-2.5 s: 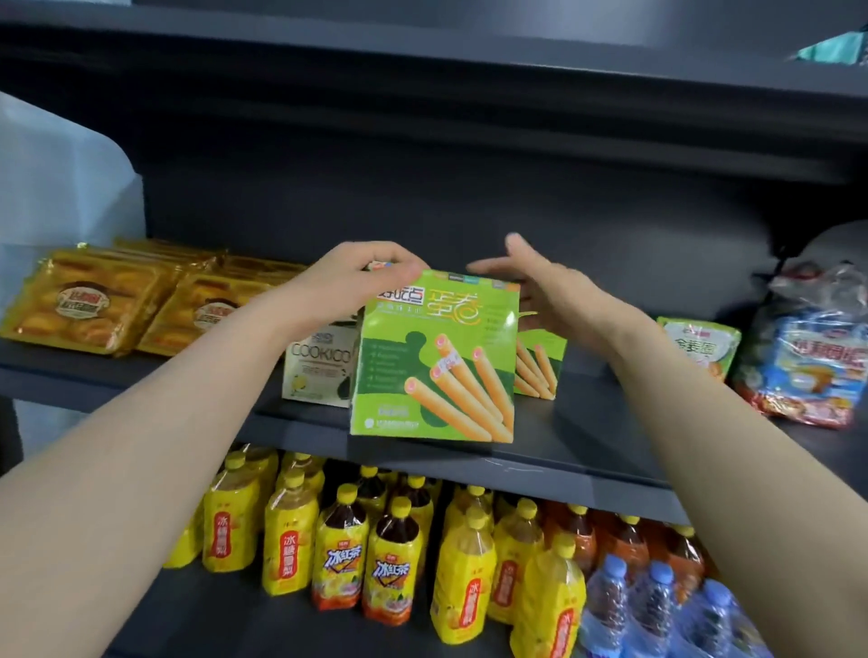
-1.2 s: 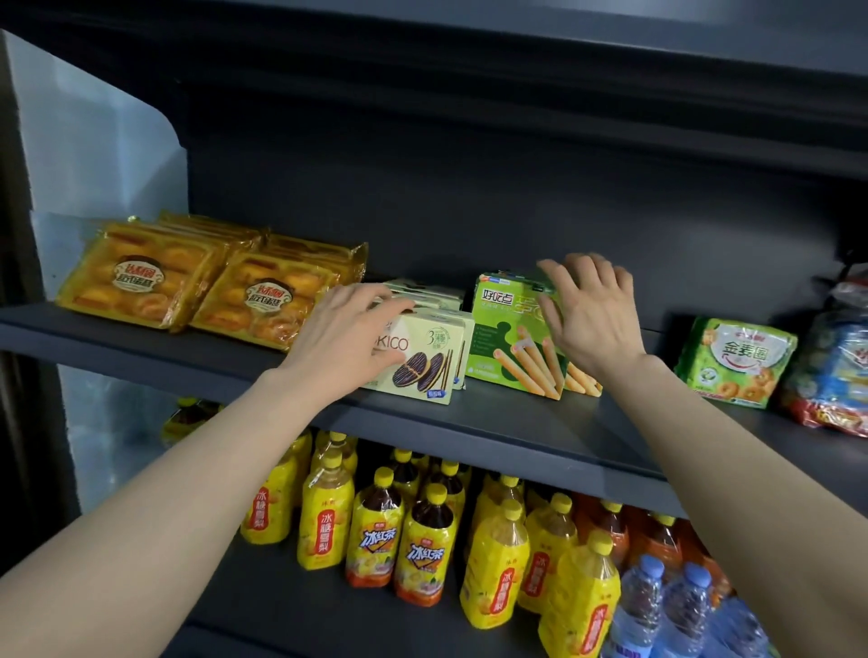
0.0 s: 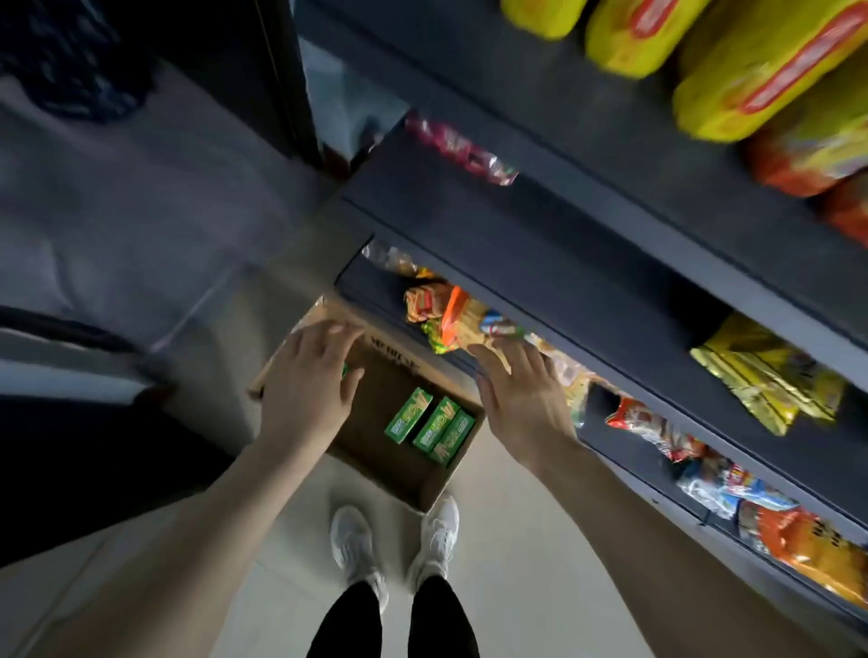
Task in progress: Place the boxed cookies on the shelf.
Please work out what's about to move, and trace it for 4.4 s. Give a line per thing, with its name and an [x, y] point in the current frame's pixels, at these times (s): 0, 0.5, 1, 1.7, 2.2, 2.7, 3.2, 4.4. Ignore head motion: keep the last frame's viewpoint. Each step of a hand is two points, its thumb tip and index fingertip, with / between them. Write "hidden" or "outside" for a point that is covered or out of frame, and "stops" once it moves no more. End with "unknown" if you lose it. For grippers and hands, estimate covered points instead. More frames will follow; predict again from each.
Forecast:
green egg roll box: [408, 415] [408, 415] [408, 415] [365, 398] [349, 393] [351, 369] [573, 227] hidden
green egg roll box: [435, 425] [435, 425] [435, 425] [416, 430] [434, 393] [499, 370] outside hidden
left hand: [360, 372]/[357, 335] [383, 452]/[376, 424] [409, 436]/[404, 399] [356, 416]/[334, 390] [339, 413]/[310, 385] [320, 358]/[317, 302] outside unknown
right hand: [484, 368]/[479, 346] [458, 431]/[441, 404] [446, 425]/[431, 399] [435, 423]/[417, 405] [447, 391]/[461, 399] [525, 379]/[555, 361] outside unknown

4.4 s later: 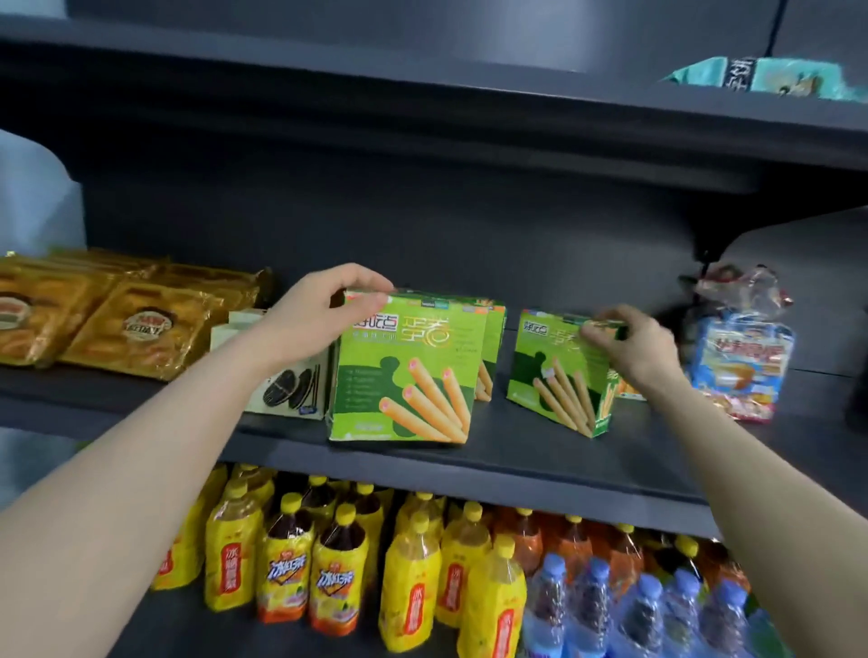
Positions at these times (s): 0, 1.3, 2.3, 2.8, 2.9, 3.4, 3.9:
green egg roll box: [407, 369] [571, 380] [531, 358] stops
green egg roll box: [563, 372] [568, 312] hidden hidden hidden hidden hidden
left hand: [382, 296]/[395, 286] [532, 322]/[535, 304] [427, 339]/[439, 291] [218, 422]/[229, 368] [148, 475]/[158, 418] outside outside
right hand: [581, 326]/[596, 323] [605, 353]/[603, 333] [549, 329]/[551, 299] [363, 432]/[366, 395] [293, 480]/[301, 442] outside outside

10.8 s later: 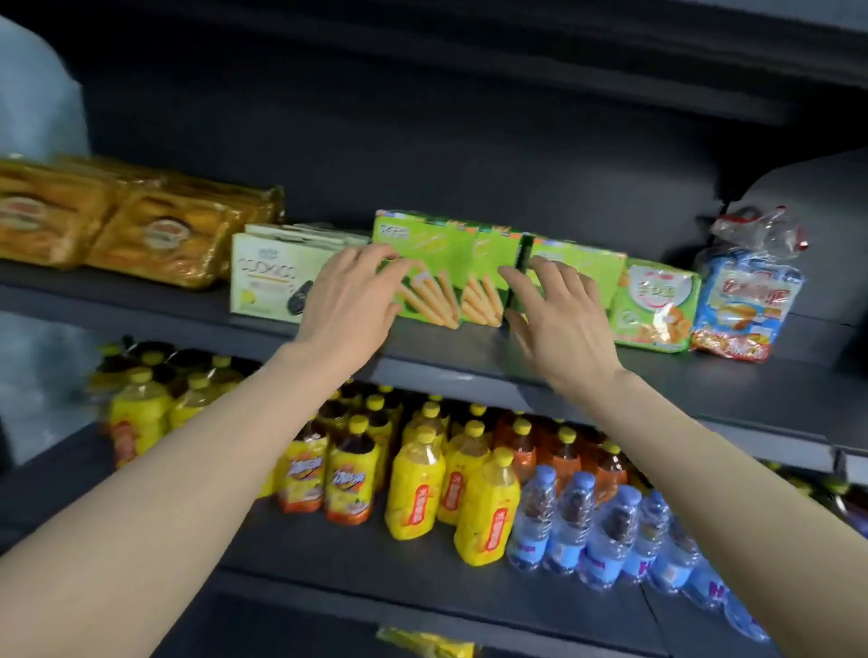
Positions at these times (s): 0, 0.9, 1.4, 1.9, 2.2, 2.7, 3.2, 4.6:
green ring biscuit pack: hidden hidden outside outside outside outside outside [669, 279]
left hand: [393, 310]/[403, 262] outside outside outside outside outside outside [441, 289]/[464, 241]
right hand: [515, 316]/[513, 273] outside outside outside outside outside outside [687, 250]/[705, 214]

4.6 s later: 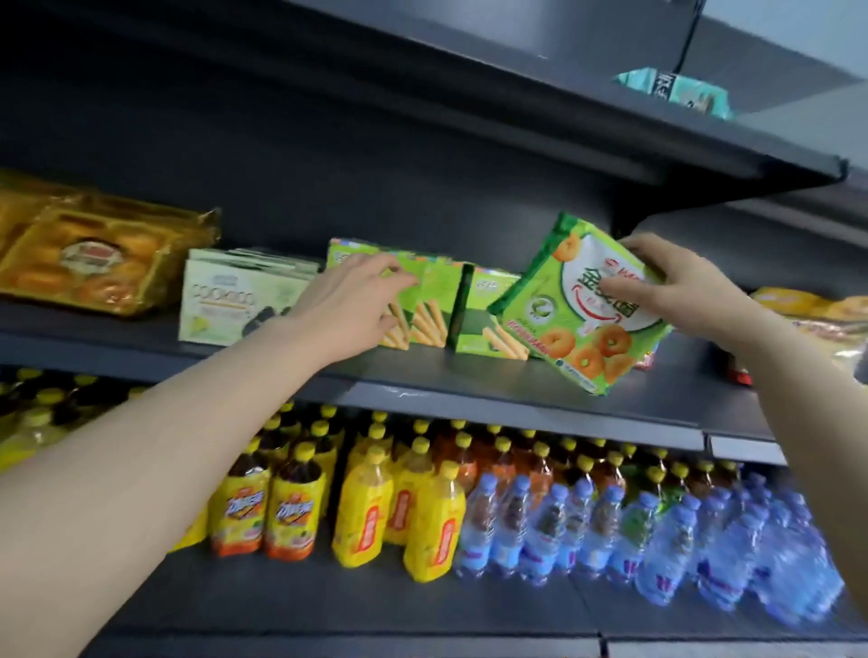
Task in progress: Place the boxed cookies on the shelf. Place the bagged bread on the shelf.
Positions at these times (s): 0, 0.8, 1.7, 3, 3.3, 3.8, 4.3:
green ring biscuit pack: [586, 307] [593, 333] [618, 338] hidden hidden hidden hidden
left hand: [397, 317]/[416, 273] [488, 310]/[506, 263] [572, 368]/[580, 331] outside outside outside outside
right hand: [596, 284]/[606, 256] [588, 306]/[584, 297] [657, 380]/[652, 358] outside outside outside outside

